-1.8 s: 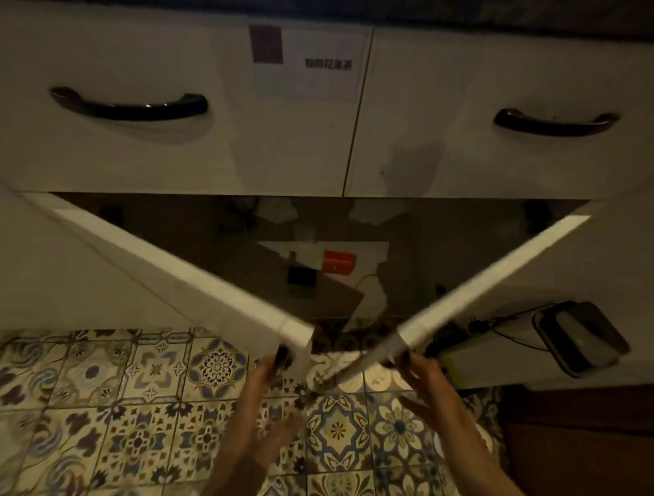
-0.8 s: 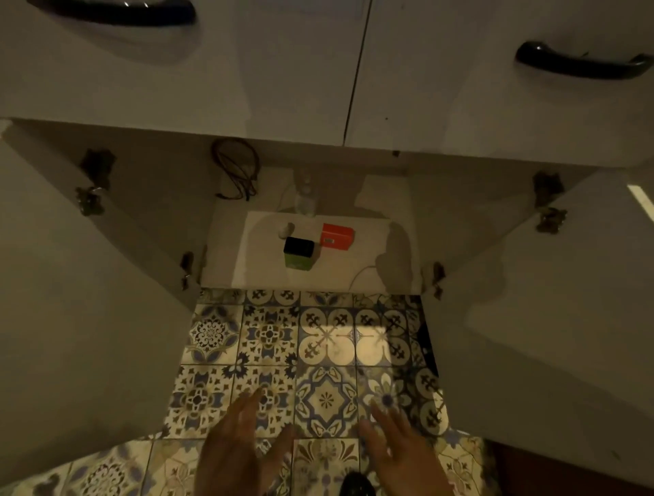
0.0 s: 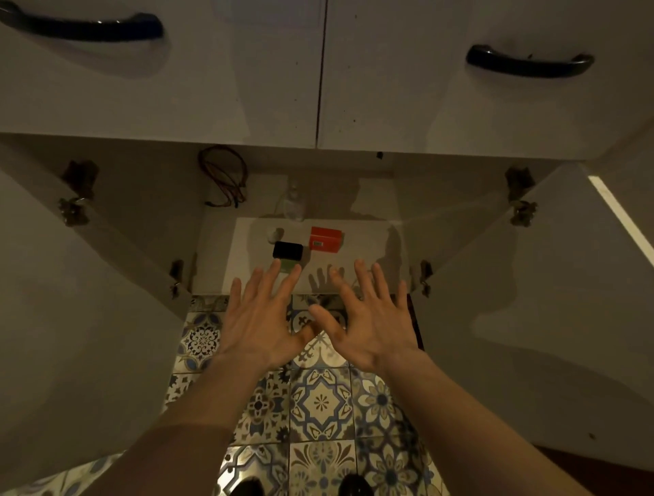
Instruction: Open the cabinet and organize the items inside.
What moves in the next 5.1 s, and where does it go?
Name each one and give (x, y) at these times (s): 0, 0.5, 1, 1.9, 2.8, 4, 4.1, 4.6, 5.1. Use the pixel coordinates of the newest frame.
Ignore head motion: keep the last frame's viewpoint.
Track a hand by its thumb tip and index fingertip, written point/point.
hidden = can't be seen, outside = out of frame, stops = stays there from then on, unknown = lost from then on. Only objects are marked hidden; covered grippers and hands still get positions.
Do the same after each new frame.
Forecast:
green tin with black top: (287, 256) (287, 256) (287, 256) (249, 255) (213, 219) (207, 217) stops
red box: (326, 239) (326, 239) (326, 239) (326, 241) (207, 248) stops
white pump bottle: (293, 204) (293, 204) (293, 204) (293, 204) (293, 204) (293, 210) (286, 218) (227, 254) (208, 253)
small white pill bottle: (275, 235) (275, 235) (275, 235) (275, 235) (275, 235) (261, 251) (247, 261) hidden hidden
left hand: (319, 321)/(296, 259) (328, 310)/(303, 257) (291, 292)/(276, 257) (251, 258)/(255, 237) (211, 221)/(210, 201) (266, 259)/(270, 246) (250, 265)/(254, 253) (216, 270)/(215, 262) (210, 295)/(211, 276)
right hand: (315, 306)/(334, 265) (330, 295)/(343, 258) (302, 277)/(312, 256) (328, 257)/(334, 237) (217, 250)/(217, 233) (289, 217)/(300, 201) (283, 226)/(291, 212) (223, 263)/(228, 245) (215, 264)/(218, 247)

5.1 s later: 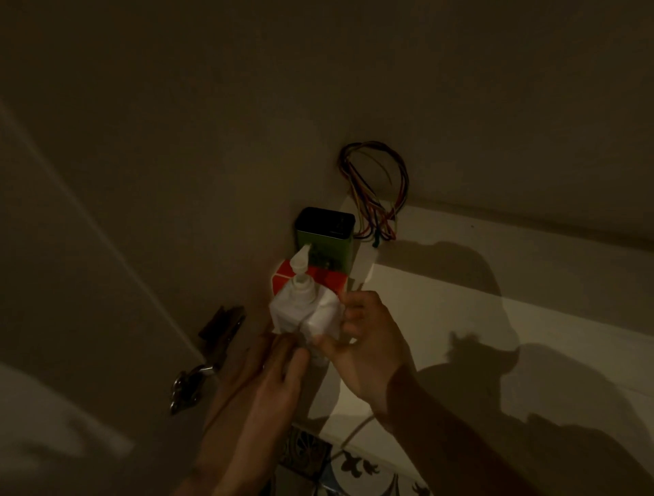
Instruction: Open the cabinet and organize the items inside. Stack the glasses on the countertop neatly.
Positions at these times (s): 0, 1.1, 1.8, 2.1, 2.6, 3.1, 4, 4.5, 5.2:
white pump bottle: (306, 312) (284, 307) (284, 307) (284, 307) (284, 307) (284, 307) hidden hidden hidden
left hand: (274, 425)/(294, 371) (514, 452)/(488, 356) (598, 422)/(548, 320) (581, 414)/(534, 316) (639, 494)/(567, 354) unknown
right hand: (314, 343)/(334, 302) (491, 383)/(502, 337) (591, 398)/(621, 346) (579, 394)/(599, 344) outside unknown

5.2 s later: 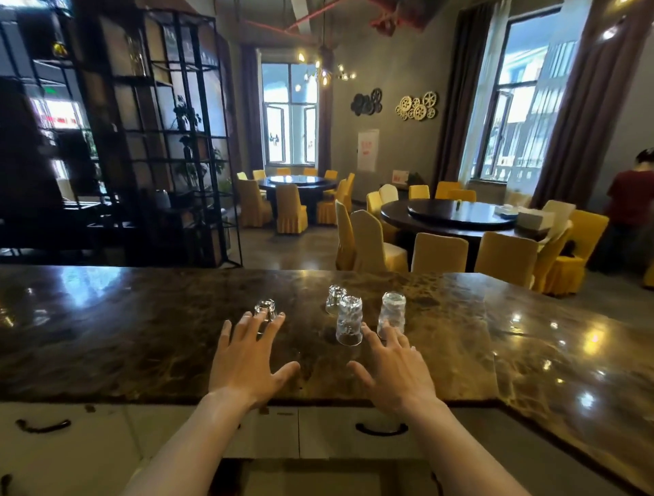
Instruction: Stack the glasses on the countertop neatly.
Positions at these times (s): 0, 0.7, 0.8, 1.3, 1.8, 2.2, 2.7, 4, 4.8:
short clear glass: (266, 312) (279, 305) (281, 305) (290, 300) (306, 310) (310, 315) hidden hidden (311, 305)
short clear glass: (335, 299) (335, 299) (335, 299) (335, 299) (335, 299) (335, 299) (342, 309) (368, 289) (364, 297)
tall textured glass: (349, 320) (349, 320) (341, 324) (348, 306) (353, 318) stops
tall frosted textured glass: (391, 315) (391, 315) (391, 315) (391, 315) (391, 315) (391, 315) (385, 313) (401, 288) (369, 274)
left hand: (299, 359)/(282, 309) (265, 325)/(290, 303) (266, 319)/(289, 306) (301, 302)/(289, 287) (323, 324)/(302, 302) (346, 290)/(351, 260) (339, 304)/(349, 296) (374, 292)/(363, 270) (316, 320)/(326, 298)
right hand: (349, 360)/(364, 320) (342, 322)/(332, 307) (342, 317)/(339, 309) (336, 323)/(356, 306) (337, 325)/(353, 304) (384, 307)/(367, 286) (382, 304)/(384, 299) (395, 302)/(421, 294) (365, 302)/(356, 284)

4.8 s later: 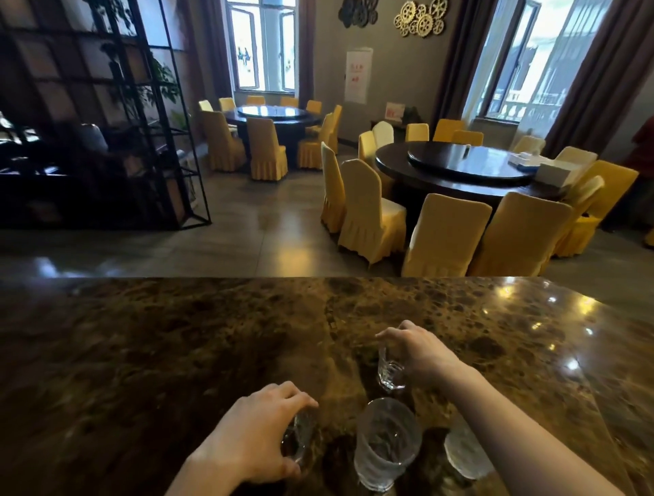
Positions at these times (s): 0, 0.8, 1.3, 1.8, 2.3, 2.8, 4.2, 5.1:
short clear glass: (296, 435) (290, 461) (293, 485) (293, 485) (293, 485) (293, 485) (263, 467) outside
short clear glass: (392, 366) (276, 378) (280, 371) (280, 371) (280, 371) (280, 371) (281, 381) outside
tall textured glass: (385, 445) (385, 445) (385, 445) (389, 451) (363, 373) (370, 368) stops
tall frosted textured glass: (467, 450) (467, 450) (467, 450) (504, 458) outside (379, 467) (378, 451) (378, 451)
left hand: (307, 460)/(325, 395) (295, 487)/(314, 416) (333, 479)/(331, 391) (407, 474)/(425, 398) (384, 388)/(385, 333) (391, 377)/(391, 327) (276, 391)/(315, 355) outside
right hand: (393, 376)/(375, 334) (275, 396)/(257, 348) (351, 382)/(345, 333) (480, 460)/(464, 373) outside/(389, 416) (367, 481)/(352, 395) (269, 483)/(246, 422) outside

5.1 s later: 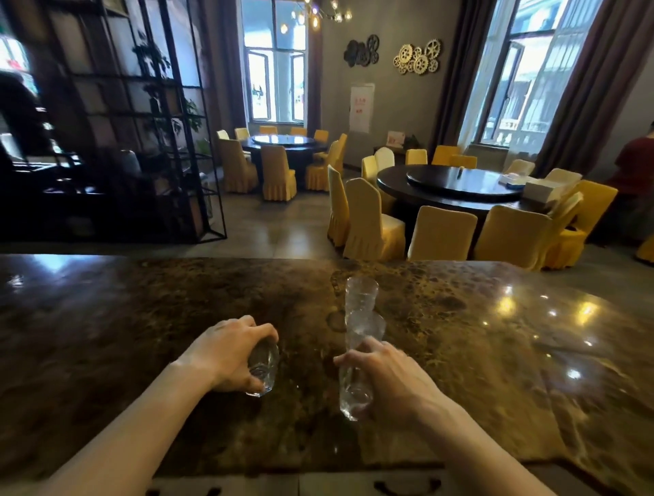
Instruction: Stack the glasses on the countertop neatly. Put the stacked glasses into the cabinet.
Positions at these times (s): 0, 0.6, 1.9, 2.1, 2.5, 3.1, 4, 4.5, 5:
short clear glass: (356, 392) (460, 477) outside outside outside (283, 494) stops
short clear glass: (262, 366) (281, 470) outside outside outside outside outside outside outside
left hand: (269, 387)/(282, 336) outside/(307, 416) outside outside outside outside outside outside outside
right hand: (349, 408)/(332, 353) (449, 494)/(416, 409) outside outside outside outside/(276, 480) (285, 495)/(291, 469) (298, 495)/(303, 471) outside

